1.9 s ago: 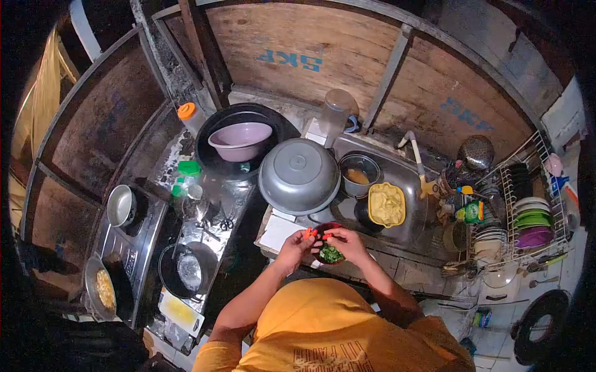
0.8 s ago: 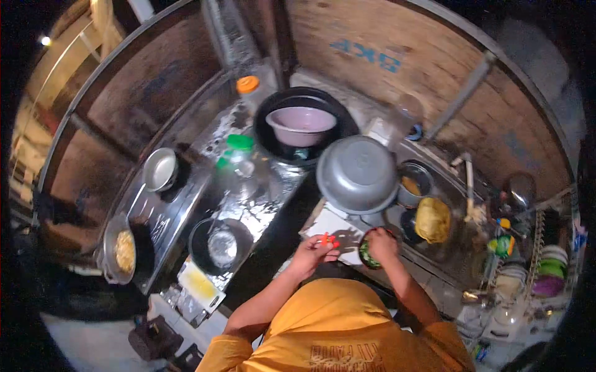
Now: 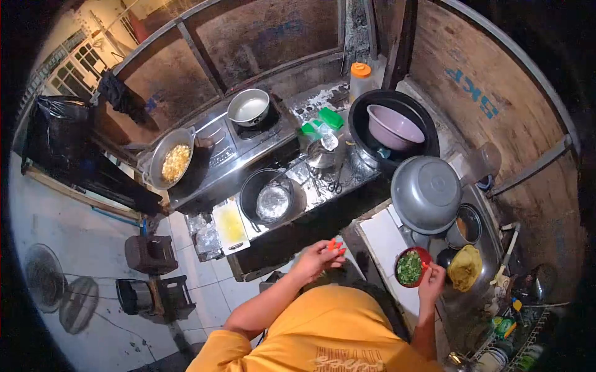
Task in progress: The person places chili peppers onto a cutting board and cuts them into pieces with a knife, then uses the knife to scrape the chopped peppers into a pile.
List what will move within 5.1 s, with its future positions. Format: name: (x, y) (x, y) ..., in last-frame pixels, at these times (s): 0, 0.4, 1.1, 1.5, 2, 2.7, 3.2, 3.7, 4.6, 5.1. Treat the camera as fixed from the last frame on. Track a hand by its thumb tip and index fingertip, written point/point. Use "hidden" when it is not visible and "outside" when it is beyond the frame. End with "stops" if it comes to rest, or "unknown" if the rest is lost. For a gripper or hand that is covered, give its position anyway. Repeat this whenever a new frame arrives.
bunch of small red chili peppers: (335, 246) (294, 247) (221, 240) (226, 231) (225, 227) stops
long red chili pepper: (426, 265) (399, 244) (235, 235) (232, 225) stops
white and yellow cutting board: (230, 227) (230, 227) (230, 227) (230, 227) (230, 227) (230, 227) (232, 227) (231, 227) (227, 229) (221, 235)
left hand: (337, 251)/(338, 246) (292, 251)/(293, 246) (214, 236)/(215, 235) (222, 227)/(222, 227) (220, 233)/(216, 231) (211, 232)/(211, 228) (214, 224)/(213, 222) (216, 236)/(213, 233) (241, 250)/(235, 250) (212, 262)/(211, 255)
right hand: (430, 268)/(432, 265) (408, 243)/(409, 240) (231, 227)/(233, 226) (228, 227)/(228, 223) (247, 251)/(246, 248) (247, 256)/(245, 252) (252, 252)/(250, 249) (246, 249)/(245, 245) (248, 226)/(249, 220) (245, 233)/(248, 225)

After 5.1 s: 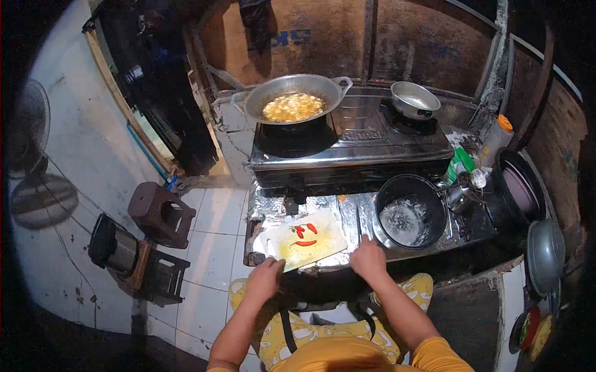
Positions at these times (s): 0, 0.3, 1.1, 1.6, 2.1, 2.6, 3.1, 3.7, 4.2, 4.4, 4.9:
long red chili pepper: (305, 244) (305, 244) (312, 246) (306, 249) (307, 247) (267, 252) (251, 256) (250, 261) (269, 255) (293, 252) (316, 246)
metal kitchen knife: (359, 226) (341, 256) (336, 253) (330, 248) (358, 271) (314, 264) (306, 256) (290, 272) (333, 300) (367, 288) (332, 251)
left hand: (278, 274)/(282, 263) (292, 257)/(292, 249) (311, 251)/(310, 247) (305, 253)/(303, 249) (305, 251)/(304, 247) (266, 257)/(265, 253) (251, 260)/(250, 255) (252, 264)/(251, 259) (269, 262)/(267, 257) (290, 256)/(291, 252) (316, 249)/(315, 246)
right hand: (357, 252)/(365, 241) (350, 277)/(353, 267) (344, 274)/(348, 262) (335, 277)/(340, 262) (361, 282)/(363, 268) (320, 287)/(324, 273) (307, 276)/(310, 264) (300, 290)/(299, 283) (360, 306)/(354, 302) (380, 298)/(384, 294) (343, 283)/(343, 265)

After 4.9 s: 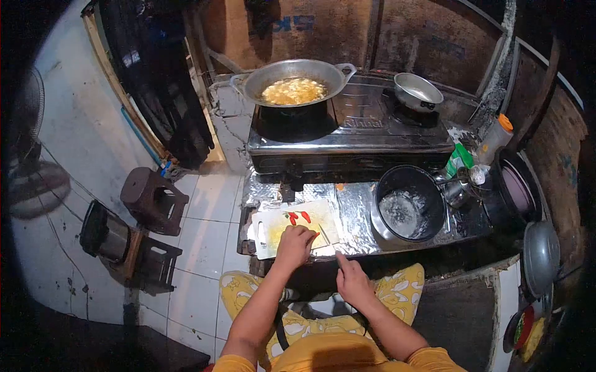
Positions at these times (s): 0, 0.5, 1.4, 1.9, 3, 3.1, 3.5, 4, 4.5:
right hand: (340, 274)/(341, 255) (332, 278)/(334, 257) (331, 268)/(332, 249) (328, 265)/(331, 241) stops

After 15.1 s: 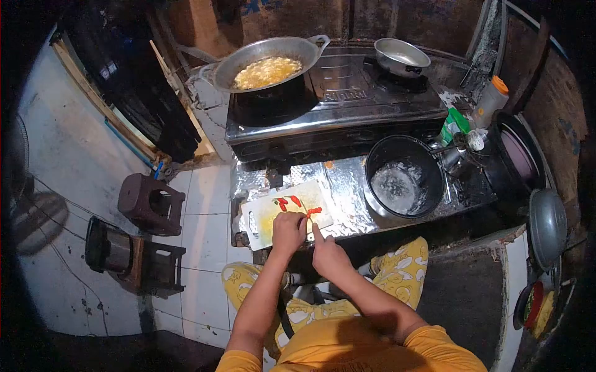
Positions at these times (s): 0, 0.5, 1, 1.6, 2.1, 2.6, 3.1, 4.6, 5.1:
left hand: (306, 220)/(303, 218) (306, 220)/(303, 219) (302, 223)/(299, 223) (304, 220)/(300, 221) (304, 221)/(300, 222) (305, 220)/(301, 220) (305, 219)/(301, 220) (279, 213)/(279, 212) (289, 211)/(287, 205)

